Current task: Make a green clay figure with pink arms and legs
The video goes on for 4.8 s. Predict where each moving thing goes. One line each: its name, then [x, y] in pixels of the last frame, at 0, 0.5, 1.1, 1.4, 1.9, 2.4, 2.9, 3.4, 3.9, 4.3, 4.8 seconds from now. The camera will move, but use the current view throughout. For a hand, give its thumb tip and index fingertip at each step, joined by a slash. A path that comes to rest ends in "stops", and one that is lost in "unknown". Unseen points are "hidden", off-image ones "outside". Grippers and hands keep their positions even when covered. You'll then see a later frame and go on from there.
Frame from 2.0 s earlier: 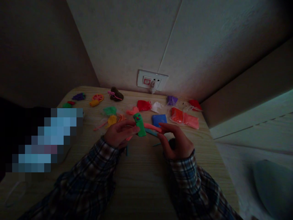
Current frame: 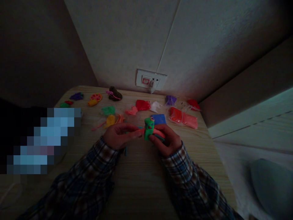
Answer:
green clay figure with pink arms: [149, 130] [148, 130] [151, 126] [150, 128] [151, 127] [152, 127] [153, 125] [151, 128] [149, 129] [149, 128] [153, 126]
left hand: [140, 132]/[140, 134] [142, 132]/[140, 132] [140, 133]/[145, 125] [140, 132]/[145, 131] [137, 132]/[144, 132] [136, 133]/[146, 132] [135, 132]/[144, 129] [143, 135]/[143, 128] [142, 133]/[141, 131] [143, 133]/[141, 128] [142, 131]/[140, 128]
right hand: [149, 136]/[150, 132] [149, 136]/[149, 132] [151, 131]/[149, 131] [148, 134]/[147, 132] [149, 132]/[148, 130] [151, 131]/[149, 130] [152, 130]/[150, 129] [150, 134]/[150, 131] [148, 136]/[149, 132] [148, 135]/[149, 131] [152, 132]/[152, 129]

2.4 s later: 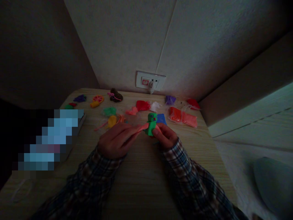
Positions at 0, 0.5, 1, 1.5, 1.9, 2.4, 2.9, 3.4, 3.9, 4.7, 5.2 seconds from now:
green clay figure with pink arms: [152, 125] [153, 124] [151, 126] [149, 127] [149, 127] [153, 125] [156, 123] [154, 123] [151, 125] [148, 128] [144, 129]
left hand: [137, 131]/[146, 130] [136, 131]/[144, 128] [143, 133]/[144, 127] [143, 132]/[141, 129] [143, 131]/[141, 127] [142, 130]/[141, 127] [141, 130]/[140, 122] [143, 131]/[139, 116] [140, 133]/[144, 127] [142, 132]/[143, 127] [144, 133]/[142, 128]
right hand: [151, 130]/[149, 129] [152, 129]/[151, 128] [150, 132]/[150, 130] [149, 134]/[149, 130] [149, 134]/[149, 130] [152, 130]/[152, 128] [154, 129]/[154, 126] [153, 129]/[153, 127] [150, 131]/[150, 129] stops

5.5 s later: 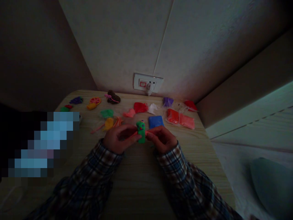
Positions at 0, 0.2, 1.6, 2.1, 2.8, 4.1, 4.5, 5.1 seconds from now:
green clay figure with pink arms: [141, 132] [139, 131] [138, 130] [136, 127] [134, 125] [137, 130] [131, 128] [124, 126]
right hand: [145, 133]/[147, 134] [146, 134]/[147, 133] [152, 136]/[151, 134] [154, 135]/[154, 132] [152, 136]/[154, 132] [149, 135]/[149, 140] [167, 135]/[166, 136] [153, 135]/[152, 137]

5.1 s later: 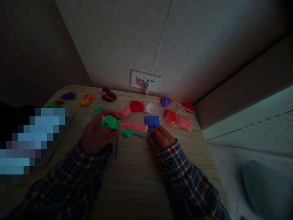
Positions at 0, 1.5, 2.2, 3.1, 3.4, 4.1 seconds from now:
green clay figure with pink arms: [117, 126] [131, 138] [130, 154] [130, 157] [132, 166] [133, 163]
teal plastic clay knife: [143, 135] [148, 124] [141, 128] [174, 111] [168, 125] [160, 117]
left hand: [119, 131]/[117, 118] [136, 142]/[135, 132] [130, 135]/[136, 135] [139, 141]/[140, 141] [141, 153]/[141, 156] [145, 150]/[142, 156]
right hand: [149, 136]/[148, 138] [135, 141]/[137, 130] [138, 148]/[134, 138] [182, 117]/[177, 115] [180, 125]/[174, 129] [172, 118]/[167, 127]

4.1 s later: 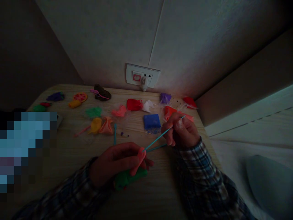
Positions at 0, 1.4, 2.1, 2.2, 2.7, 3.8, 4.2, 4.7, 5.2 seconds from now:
green clay figure with pink arms: [131, 176] [129, 174] [129, 173] [129, 173] [129, 170] [131, 164] [131, 166] [130, 160] [129, 158]
teal plastic clay knife: [165, 133] [169, 136] [170, 136] [170, 136] [170, 135] [175, 129] [181, 124] [172, 126] [167, 115]
left hand: [144, 159]/[141, 165] [148, 160]/[146, 161] [149, 161]/[148, 161] [149, 161]/[147, 161] [146, 159]/[147, 157] [138, 154]/[146, 144] [138, 157]/[146, 146] [137, 152]/[141, 142] [135, 150]/[140, 139]
right hand: [176, 120]/[169, 129] [181, 123]/[175, 134] [179, 125]/[175, 133] [178, 126]/[174, 133] [177, 127]/[172, 134] [186, 119]/[180, 126] [194, 113]/[188, 122] [186, 115]/[179, 123] [185, 117]/[170, 114]

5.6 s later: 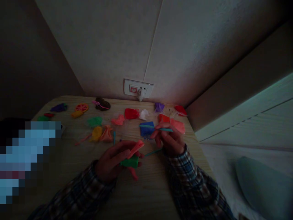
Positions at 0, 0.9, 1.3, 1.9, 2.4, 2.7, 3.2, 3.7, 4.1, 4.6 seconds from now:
green clay figure with pink arms: [129, 161] [128, 159] [125, 153] [130, 145] [133, 140] [134, 134] [139, 128] [134, 129] [134, 132] [132, 132]
teal plastic clay knife: [157, 128] [134, 138] [135, 139] [131, 134] hidden hidden hidden hidden hidden hidden
left hand: [131, 151]/[137, 145] [135, 163]/[135, 148] [131, 157]/[131, 139] [130, 151]/[128, 136] [132, 144]/[130, 127] [134, 137]/[127, 126] [136, 145]/[134, 128] [128, 140]/[128, 130] [128, 143]/[129, 134] [127, 144]/[126, 133]
right hand: [161, 133]/[156, 129] [144, 150]/[140, 138] [143, 146]/[141, 145] [135, 157]/[136, 141] [131, 154]/[138, 135] [126, 151]/[140, 124] [133, 142]/[147, 122] [131, 143]/[141, 131] [131, 146]/[139, 134] [133, 148]/[137, 134]

